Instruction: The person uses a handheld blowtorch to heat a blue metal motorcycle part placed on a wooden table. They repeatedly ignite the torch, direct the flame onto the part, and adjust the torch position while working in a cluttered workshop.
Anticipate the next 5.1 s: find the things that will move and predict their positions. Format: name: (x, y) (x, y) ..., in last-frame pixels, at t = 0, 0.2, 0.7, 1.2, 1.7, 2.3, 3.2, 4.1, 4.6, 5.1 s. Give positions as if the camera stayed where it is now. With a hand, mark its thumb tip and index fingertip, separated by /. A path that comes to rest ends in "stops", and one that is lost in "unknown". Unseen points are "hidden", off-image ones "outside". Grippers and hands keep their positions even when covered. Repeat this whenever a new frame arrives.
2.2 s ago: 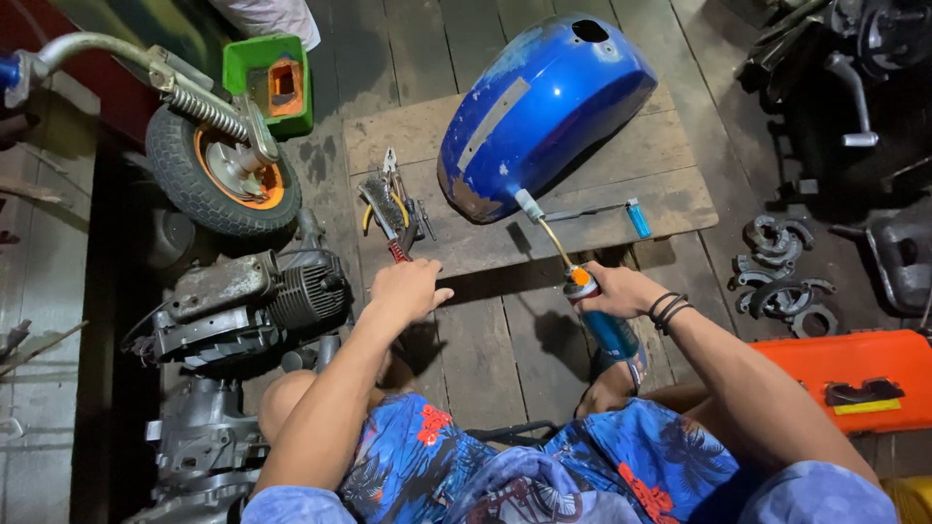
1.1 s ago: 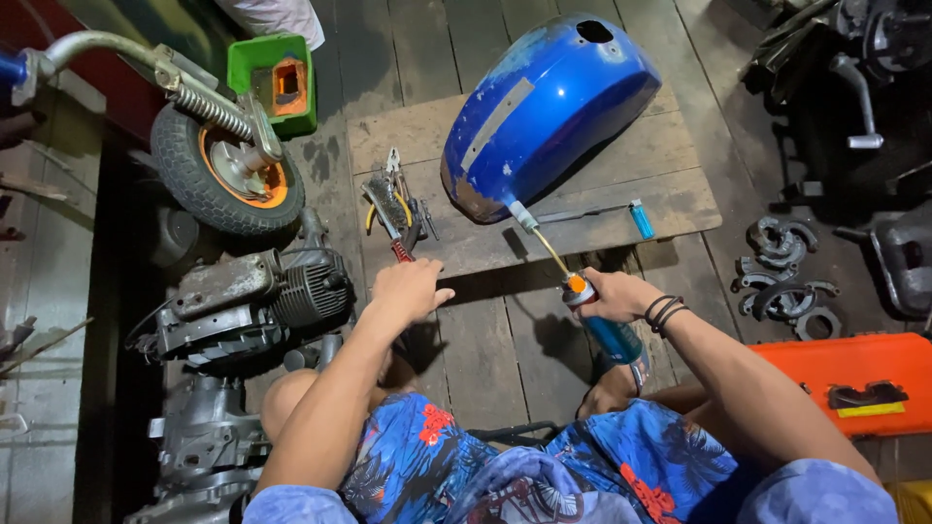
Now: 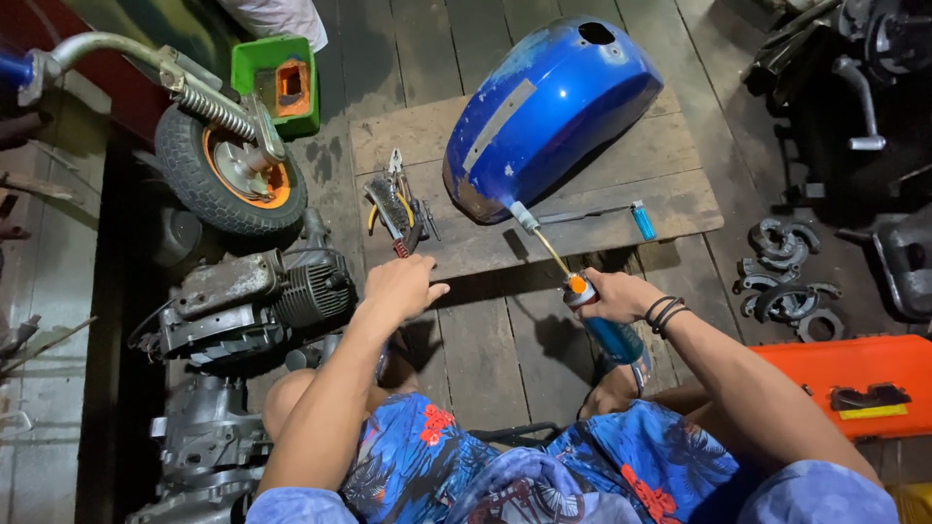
blowtorch with blue gas canister: (582, 297) (581, 297) (583, 297) (584, 298) (593, 293) (601, 287) (606, 281) (604, 282) (595, 290) (590, 294)
right hand: (578, 315)/(585, 289) (575, 317)/(584, 292) (578, 317)/(588, 291) (582, 317)/(589, 293) (589, 311)/(596, 286) (597, 308)/(602, 278) (599, 301)/(609, 273) (597, 302)/(603, 270) (592, 309)/(597, 280) (589, 313)/(593, 283)

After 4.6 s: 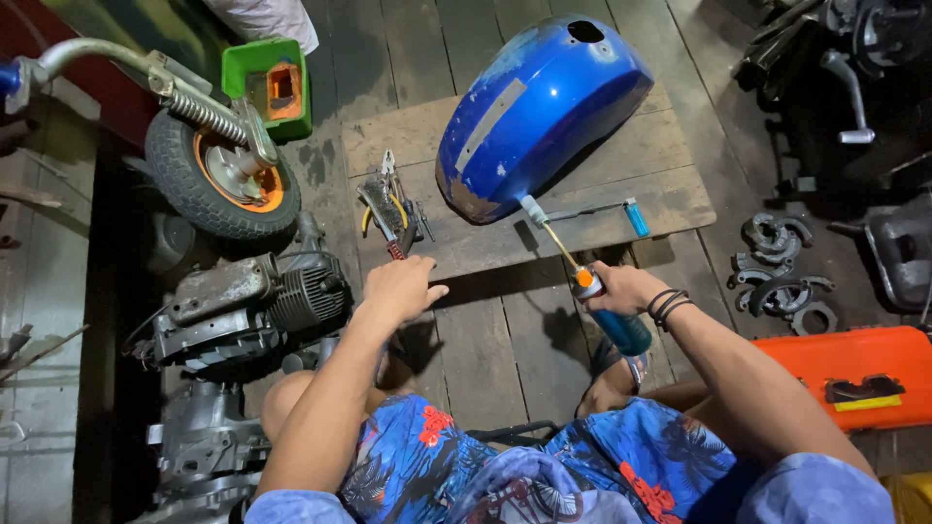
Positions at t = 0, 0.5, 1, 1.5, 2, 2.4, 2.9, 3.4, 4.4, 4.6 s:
blowtorch with blue gas canister: (590, 288) (584, 292) (587, 291) (603, 280) (602, 280) (603, 279) (609, 273) (606, 273) (603, 271) (598, 271)
right hand: (587, 307)/(592, 278) (584, 311)/(588, 281) (586, 310)/(592, 284) (598, 300)/(604, 267) (599, 299)/(605, 268) (600, 299)/(605, 269) (601, 292)/(611, 262) (597, 291)/(611, 265) (593, 287)/(607, 264) (587, 285)/(604, 265)

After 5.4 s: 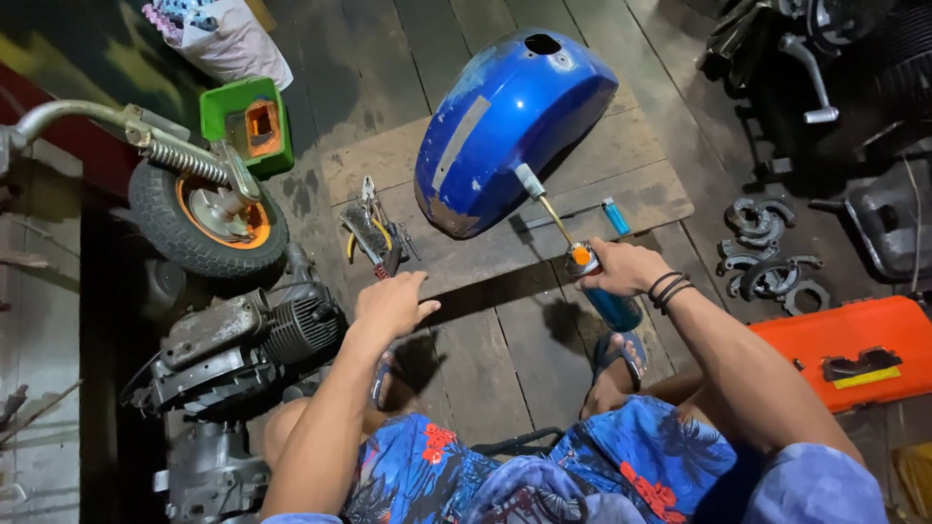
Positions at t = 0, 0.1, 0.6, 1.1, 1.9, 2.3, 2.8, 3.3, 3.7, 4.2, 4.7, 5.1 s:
blowtorch with blue gas canister: (587, 266) (584, 268) (586, 264) (579, 277) (567, 285) (564, 288) (563, 292) (564, 294) (567, 294) (579, 287) (591, 276) (595, 272)
left hand: (435, 305)/(424, 278) (434, 304)/(423, 278) (435, 302)/(423, 277) (431, 301)/(422, 277) (417, 294)/(403, 270) stops
right hand: (579, 281)/(592, 258) (579, 283)/(590, 261) (578, 281)/(594, 258) (572, 294)/(587, 273) (564, 301)/(569, 274) (567, 303)/(566, 274) (566, 307)/(566, 279) (563, 312)/(568, 283) (567, 310)/(569, 285) (576, 306)/(586, 280) (590, 294)/(597, 268) (590, 291)/(601, 266)

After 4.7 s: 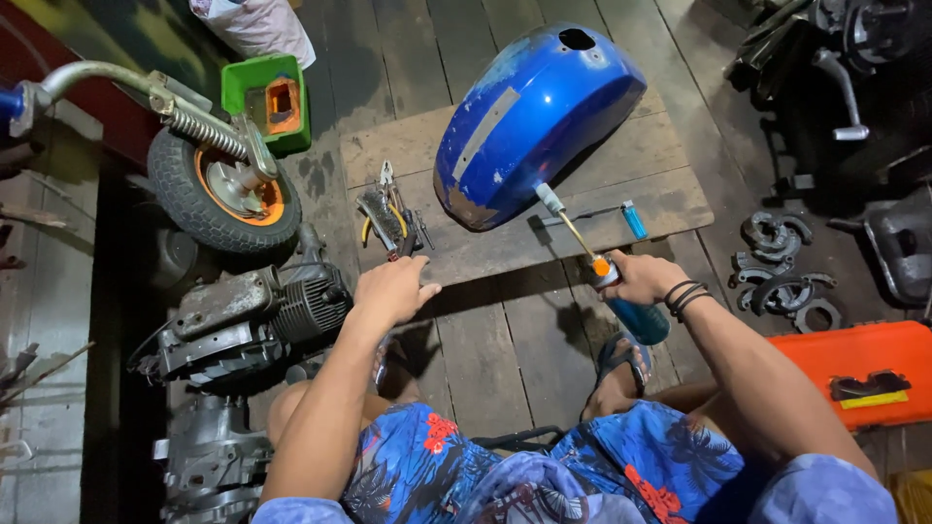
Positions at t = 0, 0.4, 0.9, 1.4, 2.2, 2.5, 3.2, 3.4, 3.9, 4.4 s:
blowtorch with blue gas canister: (606, 278) (610, 274) (598, 283) (588, 292) (586, 290) (598, 282) (609, 275) stops
right hand: (604, 295)/(612, 270) (604, 293)/(616, 269) (599, 303)/(603, 273) (590, 310)/(592, 282) (586, 306)/(588, 276) (595, 300)/(604, 273) (605, 292)/(613, 262) stops

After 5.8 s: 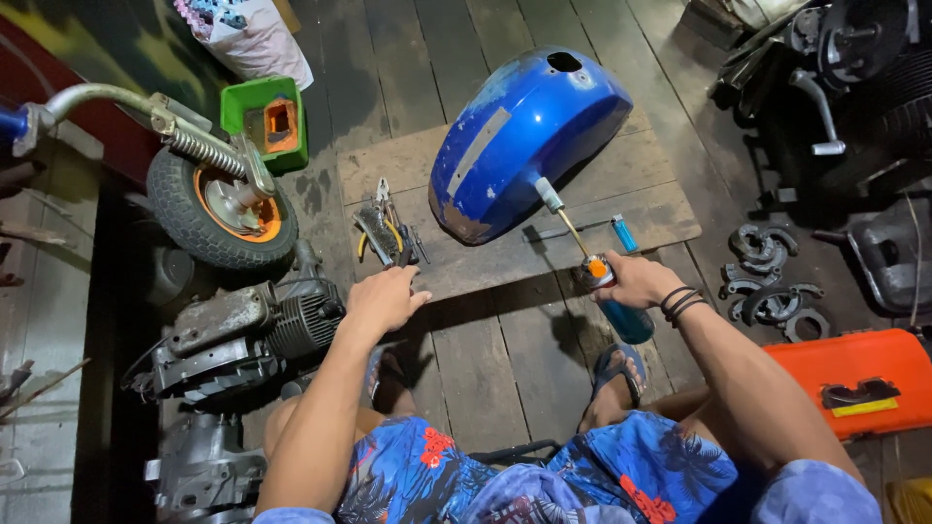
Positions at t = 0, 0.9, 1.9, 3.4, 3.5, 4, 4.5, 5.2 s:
blowtorch with blue gas canister: (601, 279) (588, 289) (575, 301) (586, 304) (588, 303) (599, 293) (609, 286) (609, 286)
right hand: (594, 295)/(609, 274) (580, 309)/(592, 285) (572, 318)/(575, 286) (589, 320)/(593, 294) (591, 319)/(595, 294) (597, 312)/(604, 283) (606, 305)/(614, 277) (604, 304)/(612, 274)

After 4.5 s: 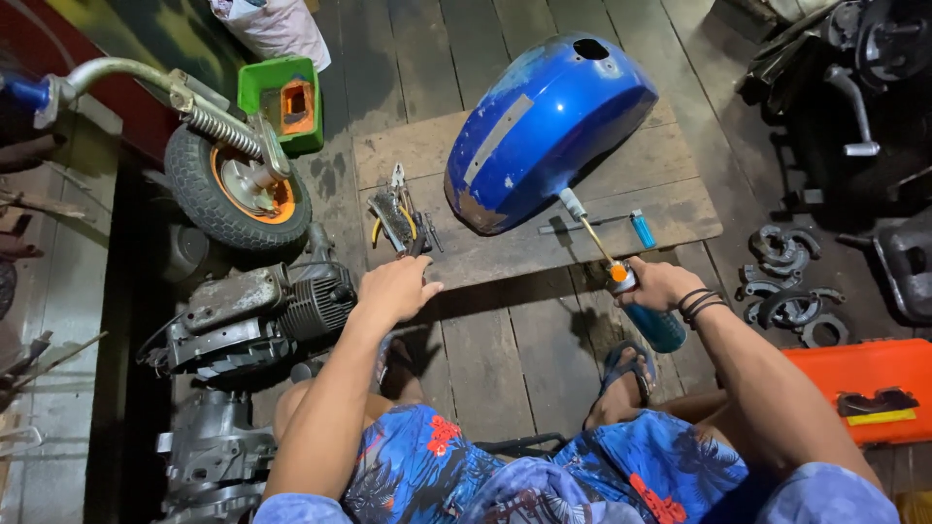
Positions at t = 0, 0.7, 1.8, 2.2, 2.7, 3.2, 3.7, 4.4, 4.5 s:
blowtorch with blue gas canister: (623, 282) (624, 282) (598, 298) (594, 301) (591, 302) (598, 299) (615, 290) stops
right hand: (620, 301)/(629, 273) (618, 300)/(627, 270) (597, 315)/(604, 288) (597, 318)/(600, 292) (590, 321)/(598, 293) (597, 318)/(605, 291) (610, 307)/(620, 278) stops

